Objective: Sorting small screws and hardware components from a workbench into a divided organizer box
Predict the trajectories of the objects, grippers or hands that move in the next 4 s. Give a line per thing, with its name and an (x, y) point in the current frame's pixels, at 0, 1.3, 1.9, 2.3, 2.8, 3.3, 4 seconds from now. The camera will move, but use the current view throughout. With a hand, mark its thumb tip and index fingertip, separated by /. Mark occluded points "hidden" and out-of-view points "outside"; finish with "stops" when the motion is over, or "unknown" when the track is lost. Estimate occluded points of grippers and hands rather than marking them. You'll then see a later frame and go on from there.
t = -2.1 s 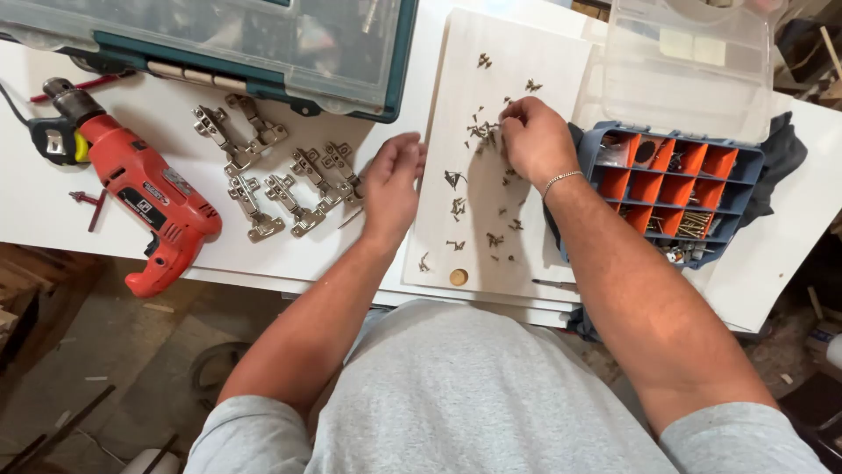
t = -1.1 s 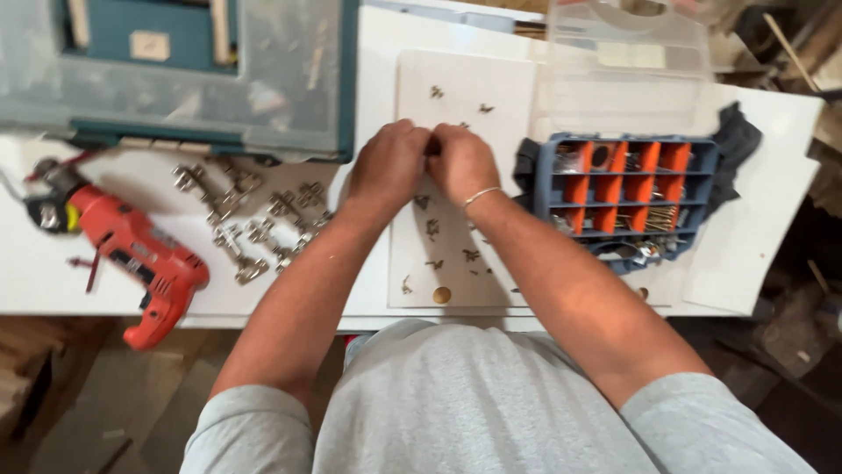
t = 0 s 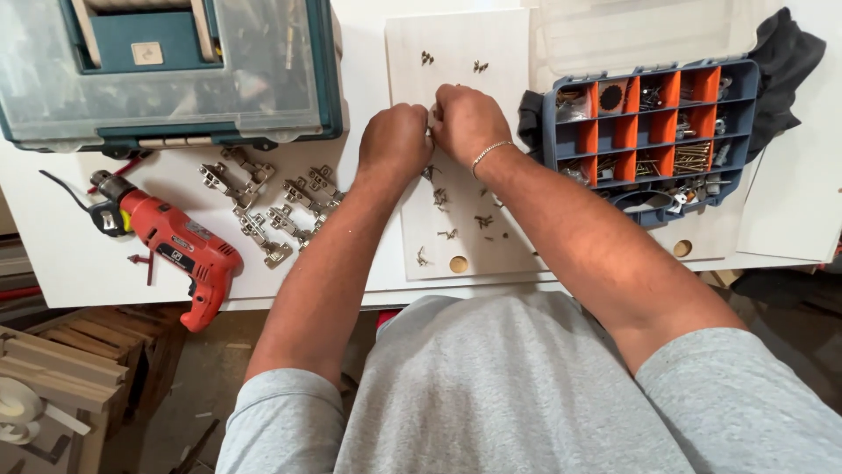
few small dark screws: hidden (434, 137) (434, 137) (434, 137) (415, 125) (424, 128) (437, 133)
left hand: (413, 137)/(418, 142) (559, 133)/(568, 134) (417, 149)/(416, 125) (380, 134)/(380, 119) (371, 126)/(381, 108) (410, 154)/(396, 127) (443, 156)/(427, 112)
right hand: (447, 120)/(447, 120) (609, 132)/(601, 127) (471, 174)/(468, 148) (437, 155)/(453, 113) (410, 140)/(414, 120) (423, 135)/(427, 128) (569, 147)/(570, 137)

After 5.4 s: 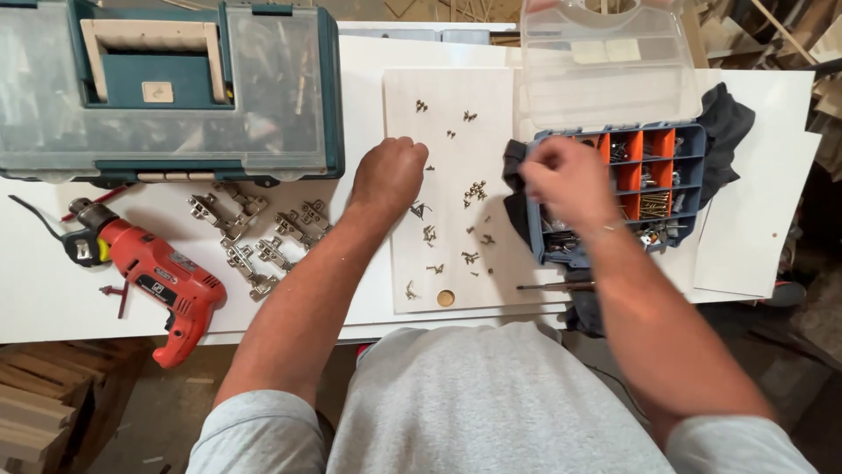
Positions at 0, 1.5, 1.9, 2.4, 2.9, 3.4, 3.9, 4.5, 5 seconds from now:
pair of short brass screws: (451, 134) (451, 134) (451, 134) (451, 134) hidden hidden hidden (388, 324) (413, 359)
left hand: (408, 166)/(409, 173) (403, 163)/(385, 168) (395, 162)/(387, 170) (554, 184)/(544, 188) (462, 153)/(461, 122) (440, 132)/(446, 132) (469, 161)/(459, 166) (381, 314)/(391, 326) (400, 352)/(419, 373)
right hand: (531, 173)/(525, 169) (434, 182)/(433, 182) (454, 189)/(461, 187) (576, 176)/(569, 169) (590, 231)/(584, 226) (579, 257)/(573, 254) (520, 303)/(517, 303) (479, 313)/(476, 310) (490, 326)/(482, 321)

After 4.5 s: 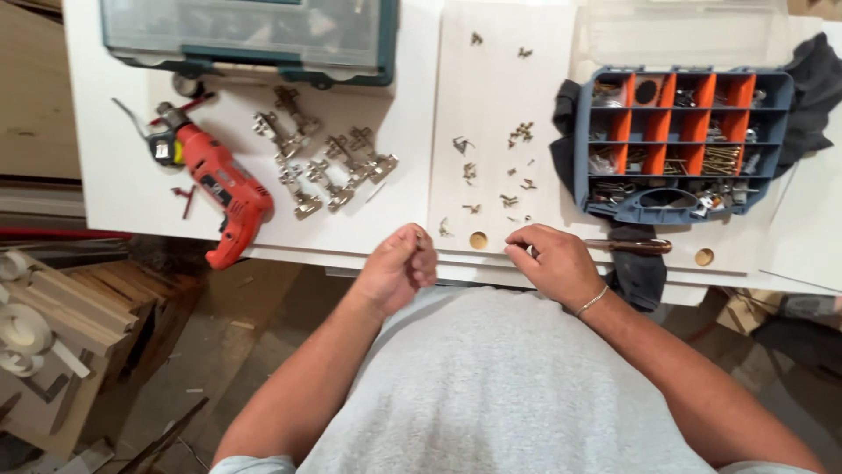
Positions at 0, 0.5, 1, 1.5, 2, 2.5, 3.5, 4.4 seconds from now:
pair of short brass screws: (418, 241) (437, 261) (434, 222) (432, 189) (430, 162) (425, 168) (428, 174) (430, 165)
left hand: (412, 229)/(421, 244) (426, 251)/(441, 276) (510, 248)/(508, 265) (459, 167)/(459, 181) (425, 152)/(429, 165) (418, 158)/(424, 168) (423, 163)/(428, 175) (424, 147)/(431, 171)
right hand: (511, 247)/(508, 243) (520, 256)/(512, 250) (520, 276)/(515, 241) (466, 169)/(467, 157) (517, 62)/(530, 38) (525, 63)/(530, 45) (529, 67)/(533, 50) (583, 133)/(580, 120)

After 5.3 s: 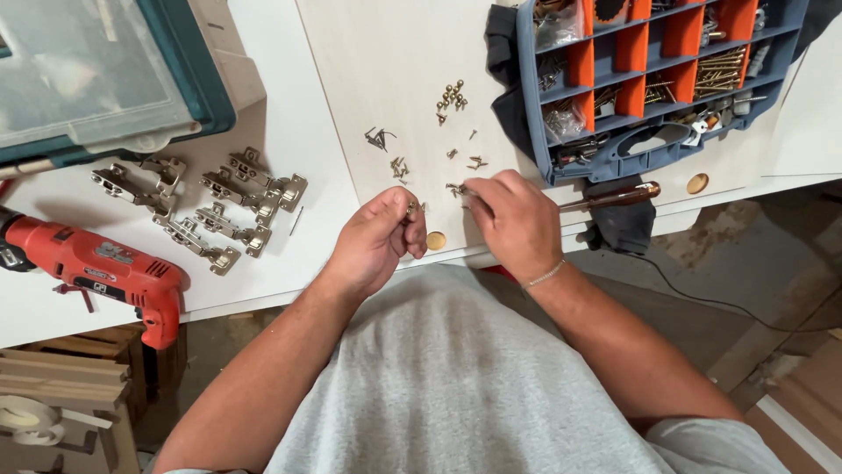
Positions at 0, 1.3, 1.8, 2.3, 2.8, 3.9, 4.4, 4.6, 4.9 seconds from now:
pair of short brass screws: (412, 207) (396, 212) (374, 213) (372, 216) (400, 226) (412, 250) (409, 238) (417, 226) (396, 215)
short brass screw: (451, 153) (451, 153) (453, 158) (435, 187) (411, 225) (426, 237) (410, 239) (419, 224) (414, 226)
left hand: (400, 194)/(412, 216) (382, 200)/(397, 220) (363, 203)/(378, 221) (361, 205)/(377, 224) (385, 212)/(405, 232) (403, 228)/(420, 256) (401, 226)/(412, 244) (408, 213)/(415, 231) (389, 202)/(400, 218)
right hand: (469, 200)/(469, 184) (476, 173)/(484, 164) (465, 169)/(463, 153) (458, 165)/(462, 158) (404, 229)/(407, 229) (428, 230)/(421, 231) (411, 237)/(411, 229) (426, 217)/(423, 217) (447, 172)/(448, 166)

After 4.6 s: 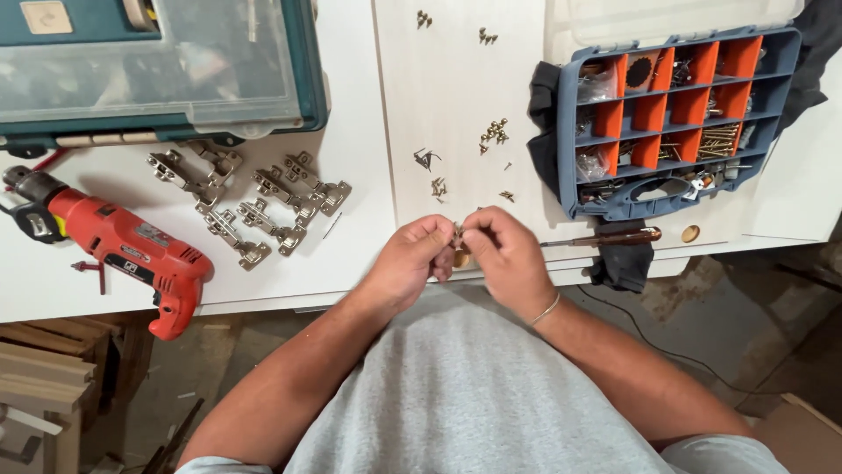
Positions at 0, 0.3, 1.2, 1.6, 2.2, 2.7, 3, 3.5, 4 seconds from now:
pair of short brass screws: (455, 236) (436, 224) (437, 236) (446, 235) (447, 232) (450, 237) (442, 197) (429, 134) (417, 75)
short brass screw: (460, 233) (457, 234) (443, 236) (452, 236) (455, 228) (456, 233) (455, 209) (448, 139) (441, 76)
left hand: (448, 223)/(452, 241) (431, 212)/(439, 227) (431, 218)/(438, 239) (439, 218)/(448, 240) (442, 213)/(453, 237) (446, 222)/(447, 240) (452, 196)/(452, 207) (394, 83)/(411, 85) (417, 88)/(413, 75)
right hand: (469, 227)/(466, 226) (484, 192)/(485, 187) (449, 244)/(440, 232) (454, 239)/(455, 231) (458, 231)/(463, 222) (456, 236)/(457, 230) (458, 214)/(463, 206) (445, 76)/(446, 77) (455, 80)/(452, 80)

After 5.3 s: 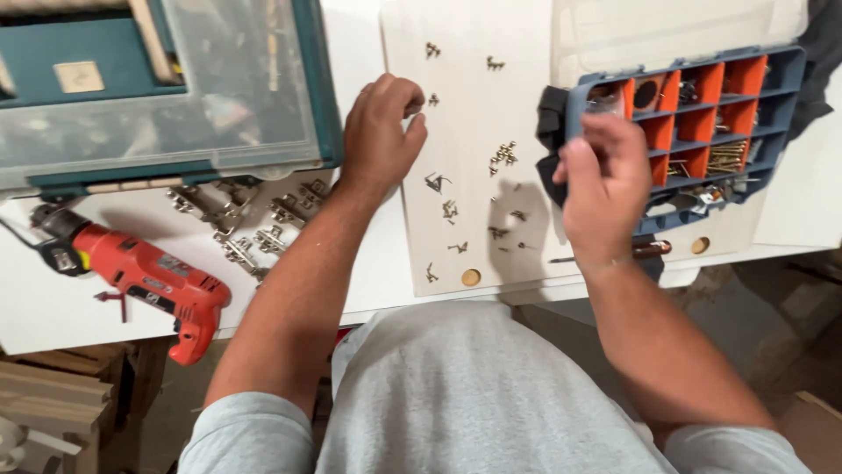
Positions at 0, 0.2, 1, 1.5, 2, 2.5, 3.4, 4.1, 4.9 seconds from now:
left hand: (416, 116)/(416, 111) (413, 116)/(413, 114) (492, 168)/(484, 170) (489, 176)/(485, 173) (486, 180)/(481, 176) (464, 197)/(455, 199) (428, 157)/(418, 137) (433, 108)/(430, 103) (430, 115)/(426, 108)
right hand: (579, 141)/(583, 123) (579, 213)/(580, 203) (512, 199)/(500, 167) (515, 204)/(508, 173) (521, 191)/(524, 153) (525, 174)/(528, 154) (519, 168)/(524, 160) (514, 168)/(523, 166) (534, 183)/(531, 178)

